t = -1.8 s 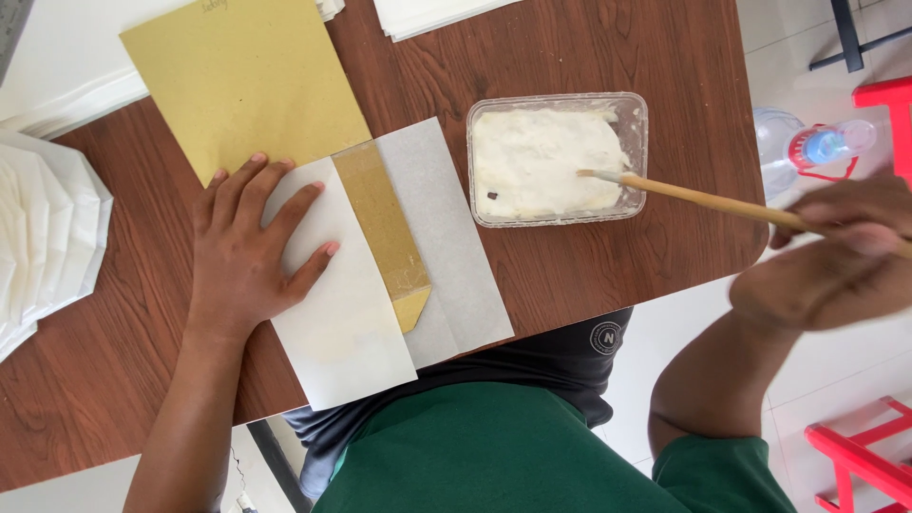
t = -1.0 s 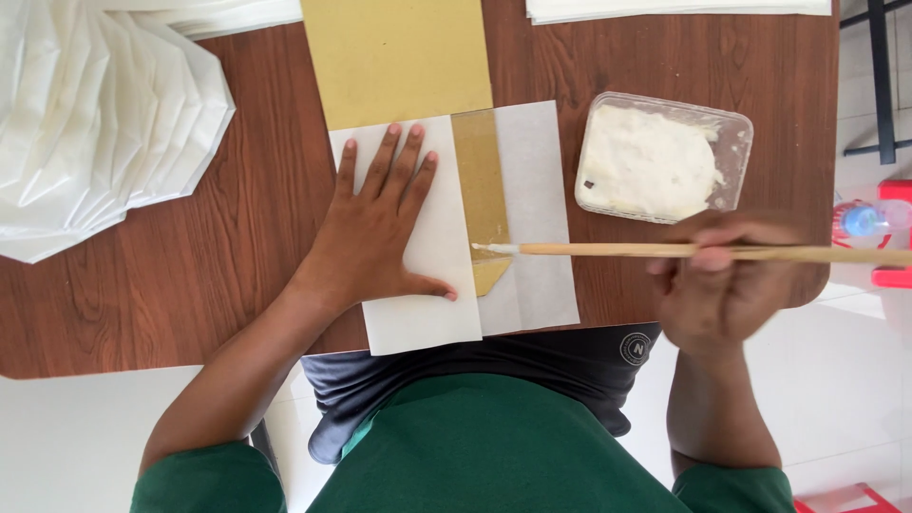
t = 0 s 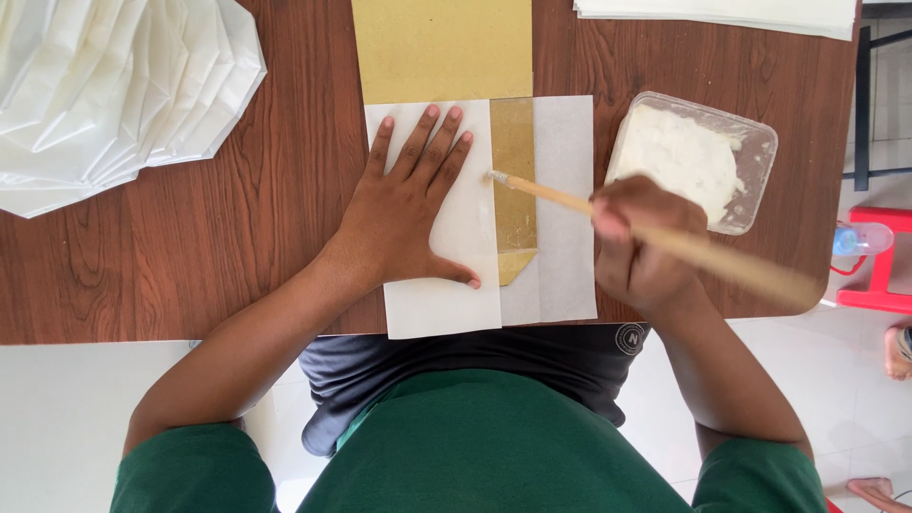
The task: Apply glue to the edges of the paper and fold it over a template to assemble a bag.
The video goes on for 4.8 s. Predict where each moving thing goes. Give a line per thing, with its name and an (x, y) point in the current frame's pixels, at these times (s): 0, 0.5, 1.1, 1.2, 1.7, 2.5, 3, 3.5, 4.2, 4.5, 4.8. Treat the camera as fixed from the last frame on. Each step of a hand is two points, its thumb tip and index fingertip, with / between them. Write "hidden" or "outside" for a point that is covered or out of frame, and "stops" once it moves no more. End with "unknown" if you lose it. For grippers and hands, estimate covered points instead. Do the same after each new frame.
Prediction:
wooden glue brush: (634, 231) (663, 200) (612, 325) (641, 281) (583, 242) (631, 155) (609, 287) (651, 156) (571, 251) (621, 285) (676, 190)
right hand: (607, 225)/(602, 235) (637, 196)/(626, 213) (588, 320)/(584, 314) (622, 260)/(606, 290) (573, 229)/(582, 237) (595, 147)/(585, 169) (591, 298)/(590, 277) (611, 147)/(608, 159) (557, 265)/(564, 237) (599, 289)/(594, 269) (651, 187)/(640, 206)

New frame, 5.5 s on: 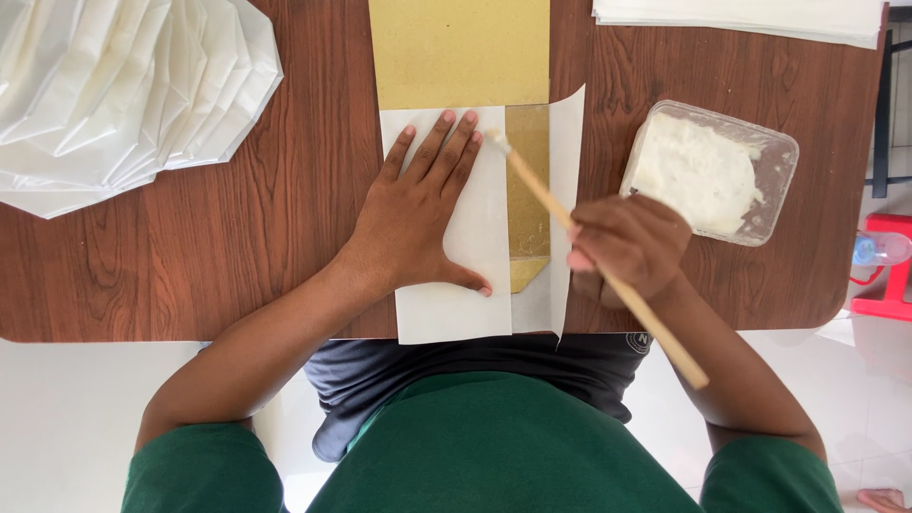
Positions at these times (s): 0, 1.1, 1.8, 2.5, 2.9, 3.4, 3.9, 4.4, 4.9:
wooden glue brush: (587, 249) (881, 292) (885, 293) (692, 387) (670, 397) (659, 343) (660, 366) (678, 371) (659, 314)
white paper sheet: (484, 224) (503, 218) (502, 212) (496, 214) (495, 220) (493, 220) (494, 223) (497, 219) (499, 217)
left hand: (491, 300)/(476, 131) (496, 219)/(488, 140) (486, 272)/(487, 133) (486, 292)/(479, 131) stops
right hand: (576, 255)/(584, 245) outside outside/(907, 309) (700, 392)/(693, 381) (651, 391)/(635, 375) (638, 336)/(623, 316) (656, 379)/(638, 350) (679, 381)/(659, 354) (646, 314)/(624, 314)

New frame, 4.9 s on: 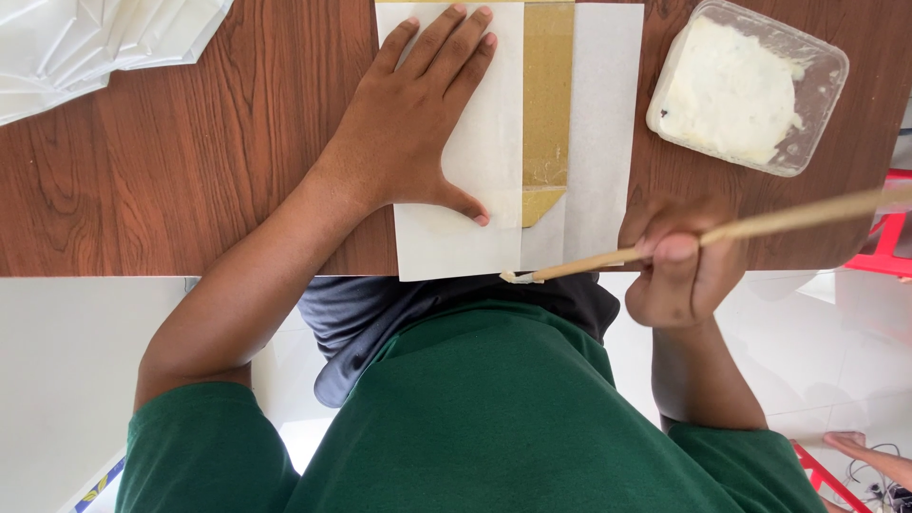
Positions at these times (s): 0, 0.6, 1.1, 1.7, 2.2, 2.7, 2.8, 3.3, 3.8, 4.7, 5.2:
wooden glue brush: (691, 239) (688, 344) (714, 323) (713, 318) (732, 304) (775, 247) (816, 219) (848, 129) (835, 123) (803, 114) (803, 114)
white paper sheet: (507, 140) (508, 141) (510, 144) (511, 142) (511, 146) (511, 146) (512, 149) (521, 151) (516, 147) (493, 154) (478, 161)
left hand: (487, 227)/(488, 39) (487, 227)/(488, 38) (489, 229)/(492, 38) (489, 229)/(492, 36) (489, 230)/(492, 36) (493, 225)/(491, 37) (503, 207)/(493, 39) (500, 126)/(494, 48) (495, 127)/(490, 50) (478, 141)/(488, 56) (480, 139)/(485, 57)
right hand: (678, 238)/(649, 242) (696, 352)/(677, 323) (689, 308)/(671, 298) (700, 315)/(676, 291) (746, 302)/(706, 281) (796, 233)/(749, 235) (887, 214)/(821, 214) (892, 140)/(859, 145) (860, 120)/(832, 168) (578, 194)/(615, 173) (532, 160)/(543, 170)

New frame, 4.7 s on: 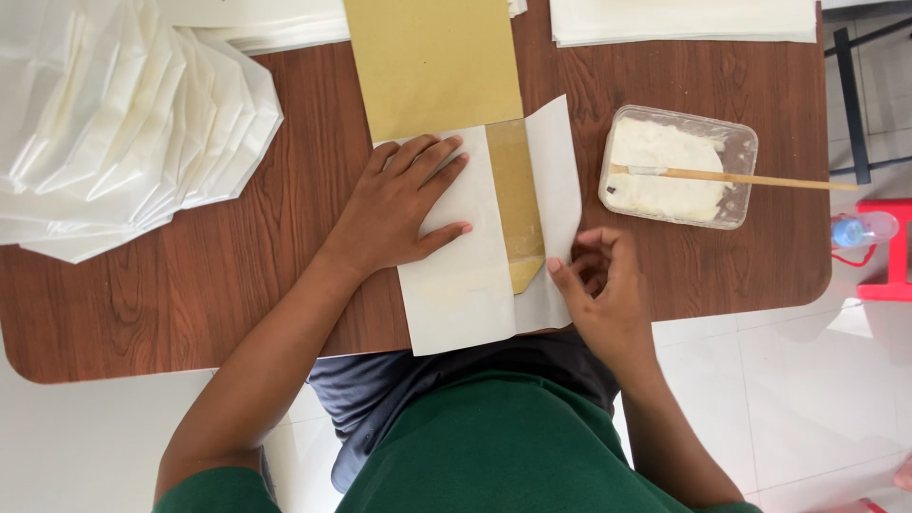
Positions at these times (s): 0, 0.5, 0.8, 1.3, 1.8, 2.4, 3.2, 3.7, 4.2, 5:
white paper sheet: (477, 235) (464, 242) (465, 236) (463, 235) (459, 222) (459, 230) (471, 229) (469, 228) (474, 227) (466, 234)
left hand: (465, 227)/(464, 163) (466, 224)/(462, 164) (468, 223)/(464, 163) (470, 227)/(465, 158) (473, 239)/(468, 149) (481, 256)/(474, 141) (490, 287)/(487, 158) (491, 290)/(491, 147) (490, 285)/(464, 149) (491, 288)/(463, 152)
right hand: (552, 260)/(582, 240) (508, 237)/(519, 244) (497, 237)/(509, 246) (500, 239)/(510, 248) (503, 239)/(517, 247) (496, 240)/(514, 246) (509, 327)/(513, 335) (537, 324)/(544, 308) (566, 298)/(577, 290) (525, 319)/(518, 321)

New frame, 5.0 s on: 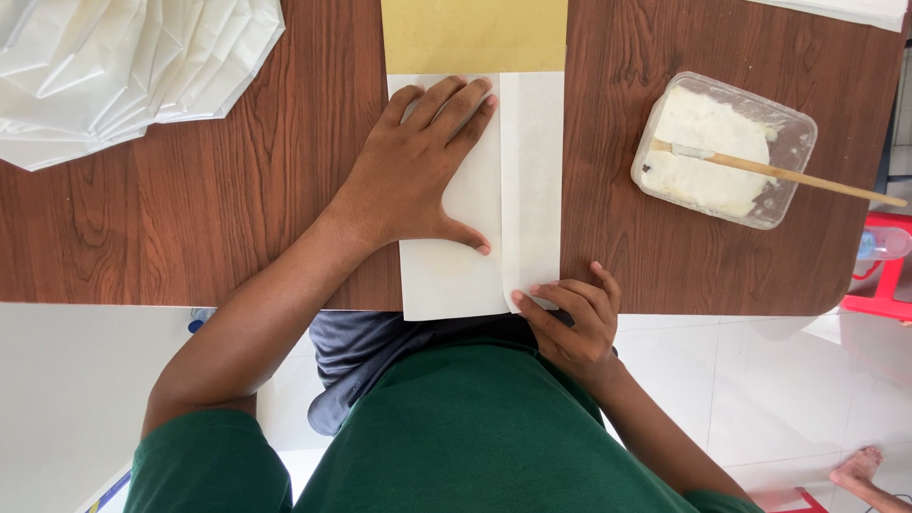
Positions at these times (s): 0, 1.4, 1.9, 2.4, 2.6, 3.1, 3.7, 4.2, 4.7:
left hand: (496, 259)/(488, 101) (483, 261)/(492, 87) (486, 259)/(492, 80) (478, 299)/(477, 172) (461, 329)/(464, 268) (436, 318)/(466, 291) (403, 273)/(434, 248) (425, 279)/(437, 248) (426, 313)/(427, 272)
right hand: (527, 295)/(519, 298) (514, 184)/(512, 150) (501, 364)/(491, 282) (580, 314)/(565, 275) (579, 251)/(571, 236) (573, 247)/(564, 243) stops

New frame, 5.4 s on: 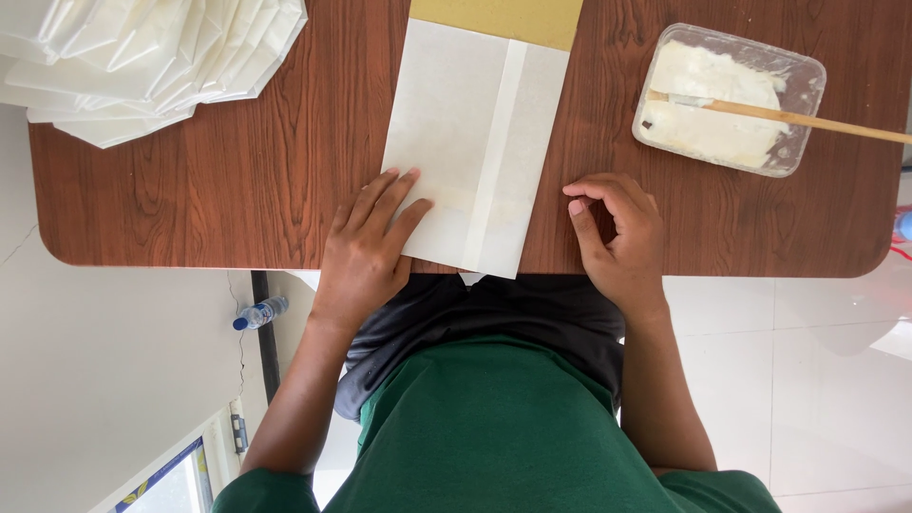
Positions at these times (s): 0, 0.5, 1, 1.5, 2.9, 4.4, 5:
yellow cardboard template: (496, 17) (487, 18) (473, 11) stops
left hand: (397, 228)/(427, 206) (403, 219)/(437, 196) (436, 203)/(447, 189) (450, 168)/(439, 169) (458, 120)/(455, 119) (422, 167)/(418, 168) (424, 174)/(438, 167)
right hand: (573, 193)/(564, 191) (552, 205)/(544, 197) (524, 199)/(528, 208) (484, 164)/(502, 172) (486, 124)/(491, 131) (503, 171)/(508, 168) (491, 175)/(500, 185)

